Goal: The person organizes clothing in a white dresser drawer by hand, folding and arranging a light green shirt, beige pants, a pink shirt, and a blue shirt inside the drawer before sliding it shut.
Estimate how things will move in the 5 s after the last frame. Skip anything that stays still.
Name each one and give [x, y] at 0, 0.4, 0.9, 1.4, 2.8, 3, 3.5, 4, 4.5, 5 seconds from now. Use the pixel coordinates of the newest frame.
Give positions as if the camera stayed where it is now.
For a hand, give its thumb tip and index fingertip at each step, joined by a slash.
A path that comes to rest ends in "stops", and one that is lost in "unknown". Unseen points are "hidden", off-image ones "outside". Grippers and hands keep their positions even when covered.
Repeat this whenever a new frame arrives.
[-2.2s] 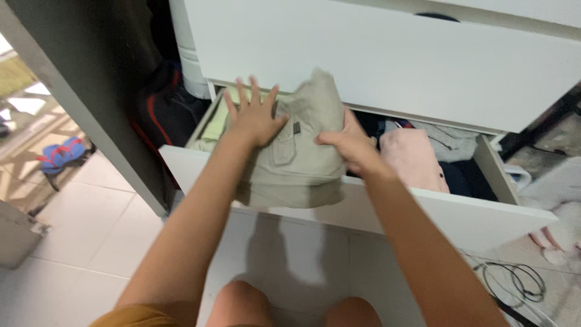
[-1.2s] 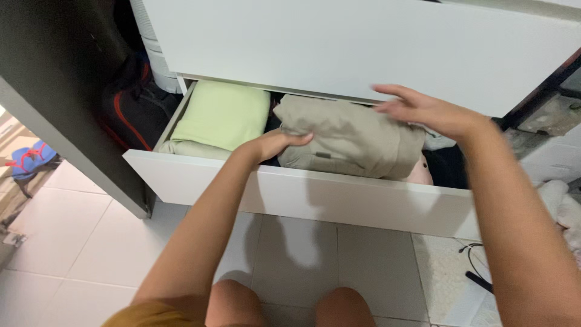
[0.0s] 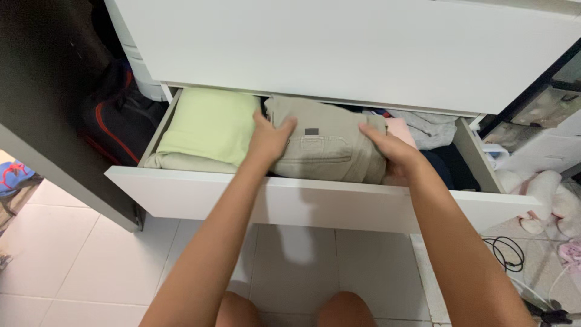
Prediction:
folded beige pants: [325, 143] [322, 147] [317, 146] [320, 148] [308, 152] [309, 152] [308, 152] [296, 151] [308, 155] [308, 155]
left hand: [291, 120]/[265, 116] [285, 126]/[265, 126] [290, 126]/[262, 118] [287, 129]/[271, 115] [306, 142]/[278, 119] [302, 139]/[273, 121] [300, 150]/[277, 130] [301, 153]/[279, 134] [288, 119]/[276, 106] [288, 101]/[263, 101]
right hand: [360, 127]/[374, 138] [356, 128]/[379, 124] [359, 125]/[372, 119] [357, 127]/[372, 115] [319, 153]/[334, 140] [316, 144]/[330, 133] [316, 123]/[334, 100] [295, 129]/[277, 109] [298, 136]/[299, 116] [311, 140]/[312, 130]

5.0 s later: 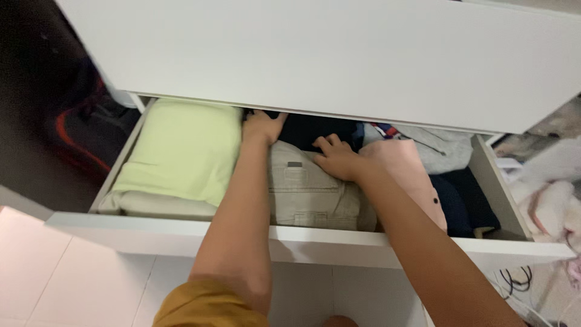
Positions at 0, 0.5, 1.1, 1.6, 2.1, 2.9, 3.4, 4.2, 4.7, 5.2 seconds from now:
left hand: [288, 112]/[260, 109] [292, 124]/[282, 108] [310, 142]/[273, 111] [308, 142]/[283, 113] [307, 150]/[285, 114] [359, 158]/[346, 141] [385, 148]/[388, 126] [387, 142]/[366, 117] [388, 132]/[365, 117] [381, 135]/[363, 117]
right hand: [314, 160]/[315, 146] [323, 135]/[337, 123] [335, 144]/[353, 127] [319, 138]/[329, 121] [324, 154]/[339, 133] [449, 155]/[476, 135] [443, 166]/[449, 139] [437, 177]/[436, 168] [443, 171]/[455, 140] [442, 159]/[441, 144]

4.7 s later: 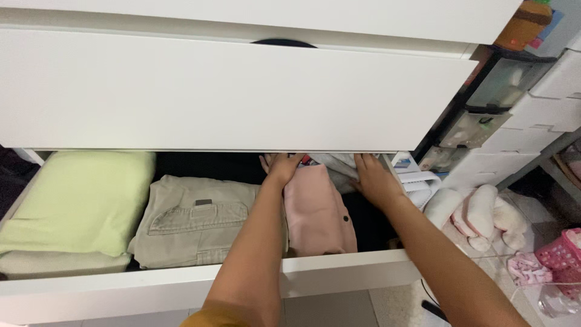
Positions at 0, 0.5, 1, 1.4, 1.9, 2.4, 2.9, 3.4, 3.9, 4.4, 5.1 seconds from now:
white dresser drawer: [200, 286] [200, 286] [200, 286] [200, 286] [200, 286] [200, 286] [223, 261] [215, 251] [214, 238] [195, 241] [207, 180]
left hand: [305, 152]/[287, 141] [301, 156]/[285, 142] [248, 211]/[223, 179] [244, 216]/[226, 181] [120, 181]/[81, 157] [113, 177]/[89, 158] [134, 167]/[83, 156] [138, 170]/[77, 161] [164, 176]/[94, 169] [146, 165]/[106, 133] [162, 149]/[133, 129]
right hand: [356, 180]/[358, 151] [357, 169]/[354, 156] [309, 207]/[314, 179] [261, 241]/[249, 223] [138, 203]/[132, 171] [119, 188]/[121, 158] [132, 177]/[152, 150] [151, 211]/[150, 185] [175, 201]/[192, 172] [237, 180]/[233, 150] [241, 153]/[232, 133]

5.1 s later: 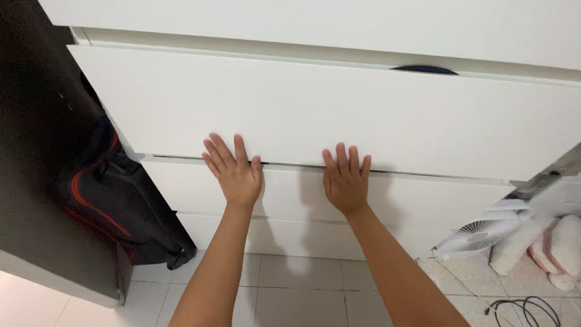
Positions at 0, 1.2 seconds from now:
white dresser drawer: [313, 194] [320, 232]
left hand: [258, 154]/[237, 133] [315, 210]/[304, 183]
right hand: [331, 165]/[328, 146] [324, 211]/[326, 189]

